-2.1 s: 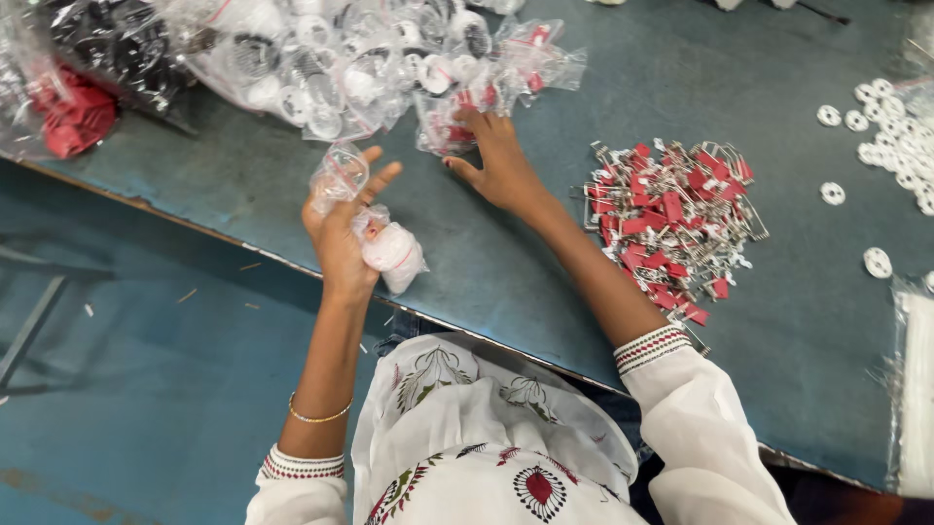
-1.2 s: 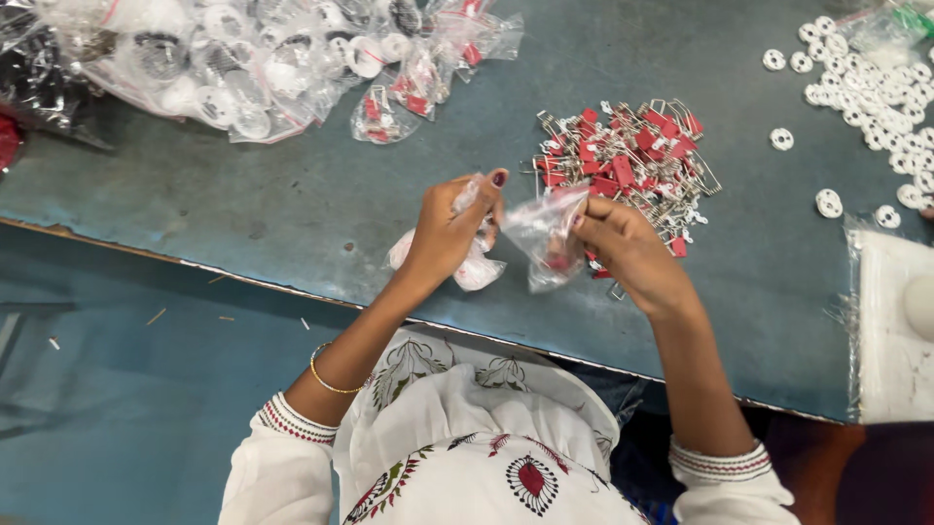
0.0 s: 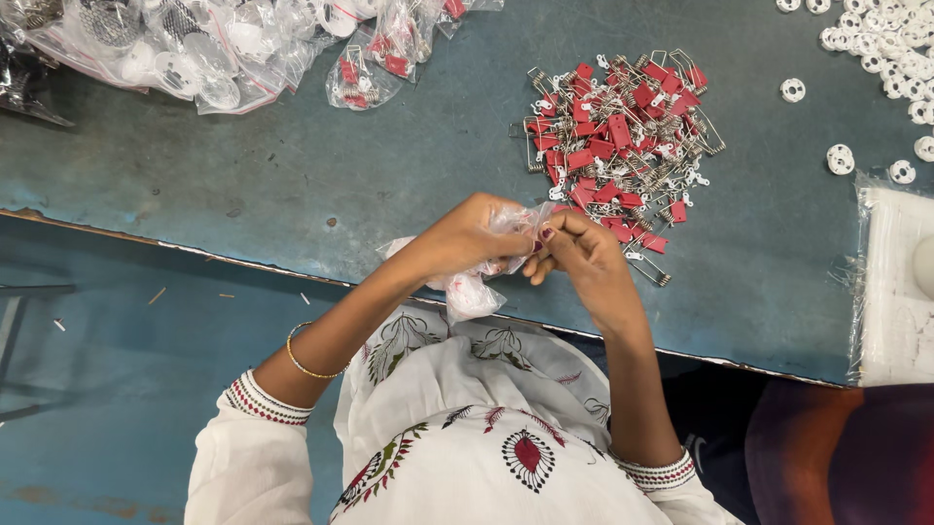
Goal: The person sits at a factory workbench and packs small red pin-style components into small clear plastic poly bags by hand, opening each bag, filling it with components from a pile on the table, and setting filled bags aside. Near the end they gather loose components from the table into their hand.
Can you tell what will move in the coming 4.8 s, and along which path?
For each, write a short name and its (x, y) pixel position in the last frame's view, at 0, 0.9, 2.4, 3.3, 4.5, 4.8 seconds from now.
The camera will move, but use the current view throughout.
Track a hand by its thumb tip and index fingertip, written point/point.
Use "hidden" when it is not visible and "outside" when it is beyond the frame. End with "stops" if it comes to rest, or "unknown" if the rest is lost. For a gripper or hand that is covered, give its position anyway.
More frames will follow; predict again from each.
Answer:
small stuffed white-pink poly pouch: (471, 298) hidden (443, 220) (435, 228) (427, 235) (441, 232)
larger stuffed white-pink poly pouch: (400, 252) (397, 194) hidden hidden hidden hidden
crumpled empty clear poly bags: (506, 222) hidden (473, 122) (464, 133) (458, 139) (471, 137)
clear zip bag of red clips: (531, 233) (529, 245) (676, 102) (607, 176) (724, 96) (680, 123)
left hand: (533, 242)/(531, 253) (531, 249)/(528, 212) (500, 144)/(481, 152) (486, 153)/(481, 163) (485, 156)/(471, 172) (498, 156)/(481, 169)
right hand: (549, 231)/(537, 244) (562, 250)/(586, 214) (731, 94)/(738, 88) (575, 234)/(608, 173) (802, 96)/(796, 95) (749, 83)/(746, 90)

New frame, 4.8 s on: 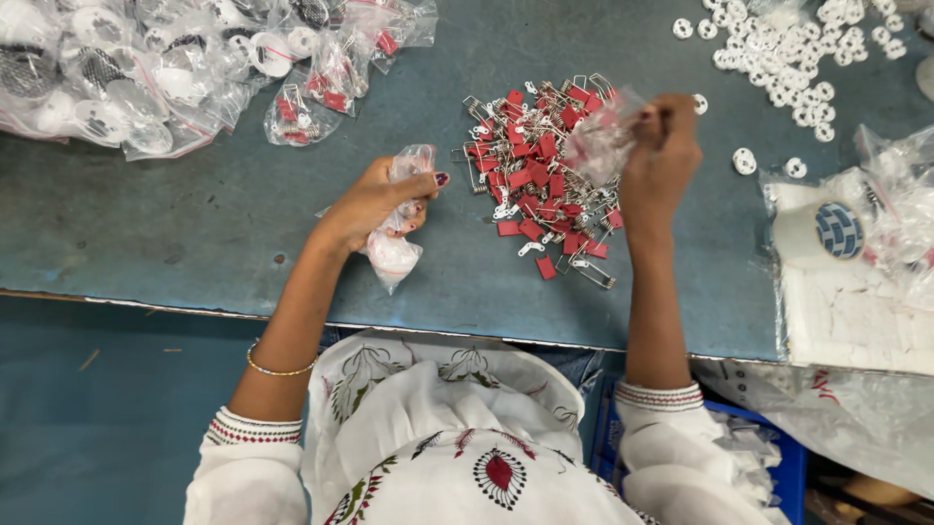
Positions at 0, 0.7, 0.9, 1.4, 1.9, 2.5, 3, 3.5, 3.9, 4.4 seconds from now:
small stuffed white-pink poly pouch: (393, 258) (407, 252) (413, 252) (412, 252) (434, 251) (527, 247) (527, 233) (508, 232) (499, 240) (481, 263)
larger stuffed white-pink poly pouch: hidden (336, 210) (340, 210) (338, 210) (358, 210) (455, 206) (449, 197) (430, 196) (427, 194) (426, 210)
crumpled empty clear poly bags: (413, 165) (427, 164) (430, 161) (427, 161) (452, 162) (567, 173) (552, 149) (527, 138) (525, 144) (507, 149)
clear zip bag of red clips: (603, 139) (580, 182) (582, 194) (623, 160) (624, 162) (621, 172) (637, 164) (680, 156) (644, 169) (530, 160)
left hand: (441, 180)/(426, 194) (455, 177)/(436, 193) (454, 177)/(439, 192) (455, 177)/(438, 192) (475, 177)/(474, 185) (578, 199)/(569, 199) (566, 171)/(562, 172) (544, 160)/(549, 150) (541, 155)/(539, 173) (519, 158)/(547, 176)
right hand: (655, 100)/(654, 107) (696, 131)/(686, 131) (625, 149)/(631, 160) (659, 157)/(666, 168) (653, 150)/(657, 162) (656, 167)/(657, 179) (680, 155)/(688, 171) (717, 174)/(736, 174) (683, 178)/(710, 176) (532, 203)/(537, 158)

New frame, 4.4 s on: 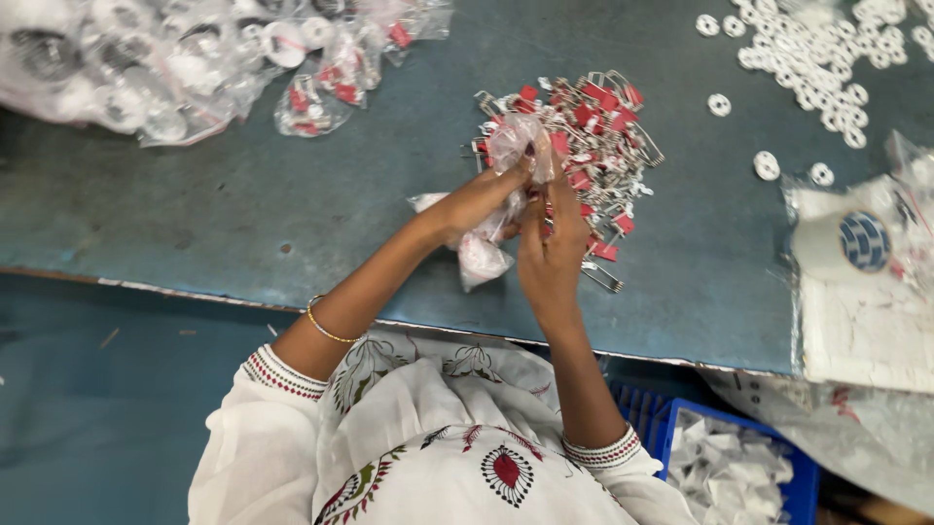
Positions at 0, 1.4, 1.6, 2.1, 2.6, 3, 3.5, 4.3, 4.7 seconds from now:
small stuffed white-pink poly pouch: (482, 261) (367, 269) (400, 273) (384, 219) (302, 198) (296, 150) stops
larger stuffed white-pink poly pouch: (430, 206) (378, 257) (361, 243) (402, 221) (254, 182) stops
crumpled empty clear poly bags: (515, 146) (439, 154) (458, 158) (509, 219) (500, 214) (499, 189) (487, 201) (469, 204) (461, 202)
left hand: (528, 156)/(556, 175) (436, 158)/(443, 141) (455, 158)/(461, 153) (396, 106)/(409, 107) (325, 96)/(321, 93) (347, 138)/(322, 113) (465, 203)/(468, 196) (450, 213)/(438, 215) (459, 212)/(457, 210)
right hand: (539, 202)/(546, 157) (438, 186)/(429, 148) (443, 172)/(444, 130) (511, 188)/(518, 184) (491, 199)/(482, 184) (504, 187)/(494, 157) (500, 194)/(479, 162) (522, 196)/(513, 187) (475, 226)/(475, 176)

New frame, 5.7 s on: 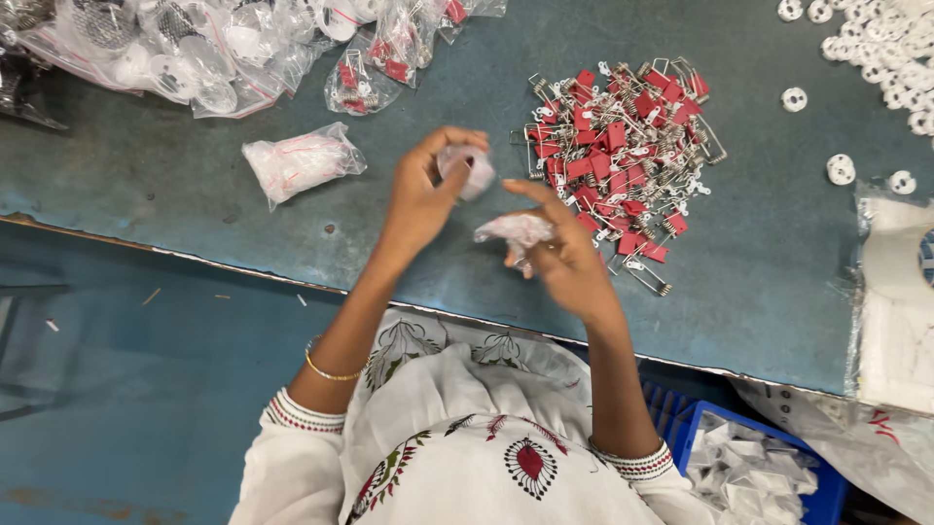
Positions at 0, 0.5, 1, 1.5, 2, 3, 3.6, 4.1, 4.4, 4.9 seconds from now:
small stuffed white-pink poly pouch: (466, 169) (506, 214) (502, 213) (494, 215) (506, 196) (561, 201) (623, 244) (714, 289) outside (464, 85)
crumpled empty clear poly bags: (515, 233) (512, 239) (518, 242) (514, 248) (528, 259) (537, 226) hidden hidden hidden hidden
left hand: (463, 167)/(480, 148) (487, 207)/(503, 167) (484, 211)/(493, 182) (492, 226)/(497, 190) (488, 202)/(490, 182) (521, 215)/(529, 202) (494, 223)/(500, 213) (566, 285)/(597, 226) (595, 201)/(637, 165) (450, 33)/(460, 15)
right hand: (529, 252)/(513, 188) (518, 248)/(525, 179) (529, 252)/(517, 223) (523, 258)/(507, 226) (544, 264)/(527, 240) (537, 237)/(547, 228) (513, 234)/(523, 216) (538, 239)/(547, 235) (567, 176)/(554, 174) outside

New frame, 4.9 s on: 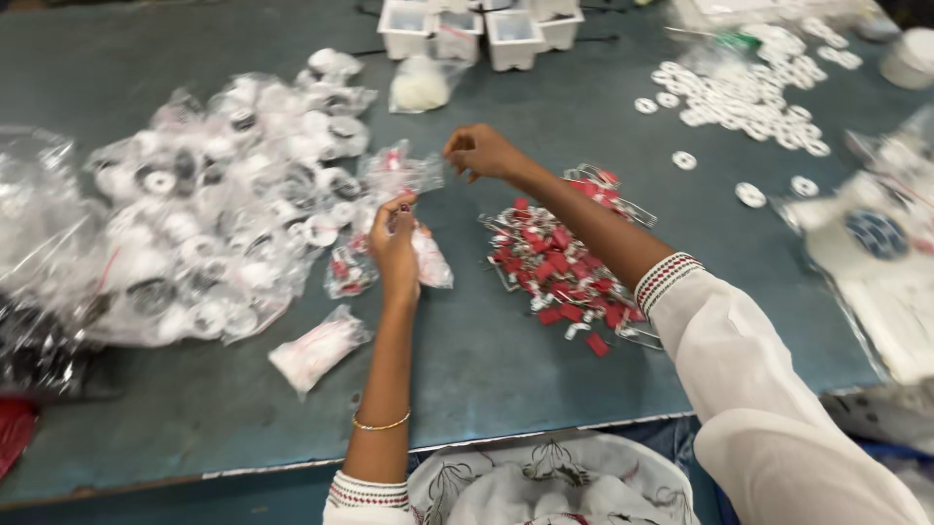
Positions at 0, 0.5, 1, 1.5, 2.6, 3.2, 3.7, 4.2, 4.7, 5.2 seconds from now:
small stuffed white-pink poly pouch: (429, 258) (416, 267) (452, 284) (456, 274) (474, 293) (475, 290) (459, 299) (475, 299) (459, 304) (457, 294)
clear zip bag of red clips: hidden (417, 211) (486, 223) (470, 219) (482, 230) (485, 232) (487, 235) (493, 238) (490, 246) (487, 237)
clear zip bag of red and metal clips: hidden hidden (466, 193) (482, 184) (438, 202) stops
left hand: (408, 213)/(411, 199) (395, 213)/(399, 207) (468, 225)/(464, 212) (447, 217)/(454, 211) (487, 237)/(489, 239) (468, 230)/(471, 246) (501, 252)/(486, 253) (483, 242)/(489, 254) (490, 248)/(491, 253) (481, 243)/(463, 243)
right hand: (437, 157)/(434, 154) (432, 226)/(420, 207) (501, 212)/(499, 210) (507, 209)/(502, 208) (491, 223)/(493, 230) (498, 227)/(493, 242) (502, 230)/(496, 247) (503, 230)/(498, 247) (500, 240)/(497, 257) (496, 230)/(518, 238)

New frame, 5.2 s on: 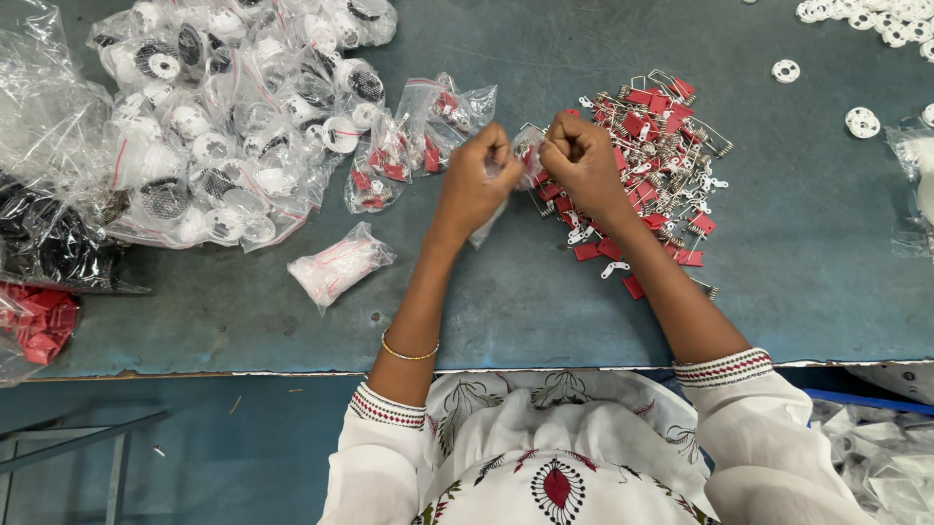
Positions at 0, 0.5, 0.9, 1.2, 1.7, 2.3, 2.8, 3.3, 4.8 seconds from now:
small stuffed white-pink poly pouch: (487, 219) (463, 203) (473, 200) (475, 204) (489, 223) (488, 222) (510, 218) (426, 172) (477, 211)
clear zip bag of red clips: (527, 155) (489, 153) (491, 141) (523, 123) (622, 105) (650, 78) (530, 121) (369, 124) (470, 142)
clear zip bag of red and metal clips: (471, 108) (471, 108) (471, 108) (471, 108) (471, 108) (471, 108) (471, 108) (457, 113) (498, 136)
left hand: (519, 161)/(498, 160) (464, 131)/(456, 124) (455, 124)/(451, 124) (476, 135)/(472, 122) (510, 159)/(508, 140) (508, 156)/(508, 143) (518, 137)/(524, 125) (382, 117)/(366, 107) (492, 141)/(495, 141)
right hand: (539, 147)/(564, 159) (544, 142)/(531, 129) (533, 136)/(495, 154) (586, 108)/(571, 112) (680, 69)/(666, 77) (704, 44)/(696, 50) (573, 106)/(565, 111) (484, 129)/(473, 104) (545, 127)/(548, 124)

